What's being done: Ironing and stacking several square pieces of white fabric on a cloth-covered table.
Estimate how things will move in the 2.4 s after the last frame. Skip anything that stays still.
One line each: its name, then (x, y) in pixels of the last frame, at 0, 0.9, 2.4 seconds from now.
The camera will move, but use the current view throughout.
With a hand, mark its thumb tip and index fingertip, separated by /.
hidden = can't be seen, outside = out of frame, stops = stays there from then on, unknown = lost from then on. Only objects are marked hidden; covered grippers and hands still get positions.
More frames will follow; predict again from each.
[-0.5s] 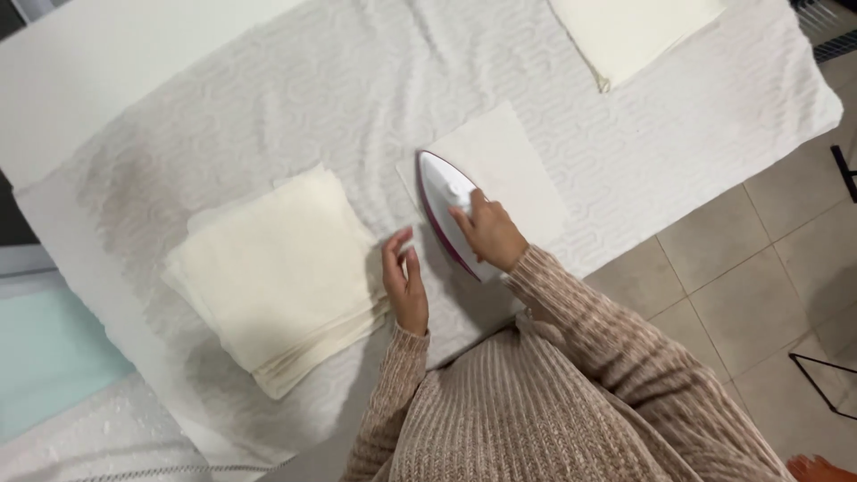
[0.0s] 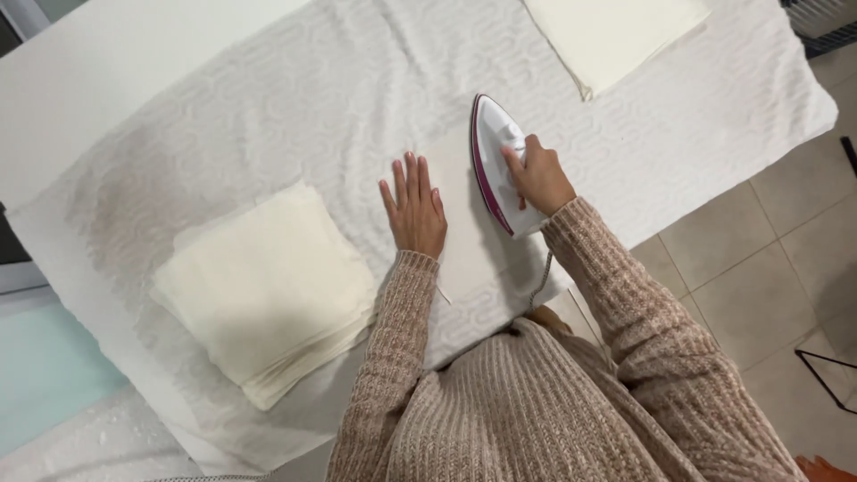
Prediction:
white and magenta iron: (503, 163) (596, 236) (648, 208)
left hand: (434, 187)/(422, 156) (488, 252)/(477, 222) (467, 303)/(462, 303)
right hand: (492, 151)/(516, 161) (593, 233)/(614, 230) (468, 299)/(470, 296)

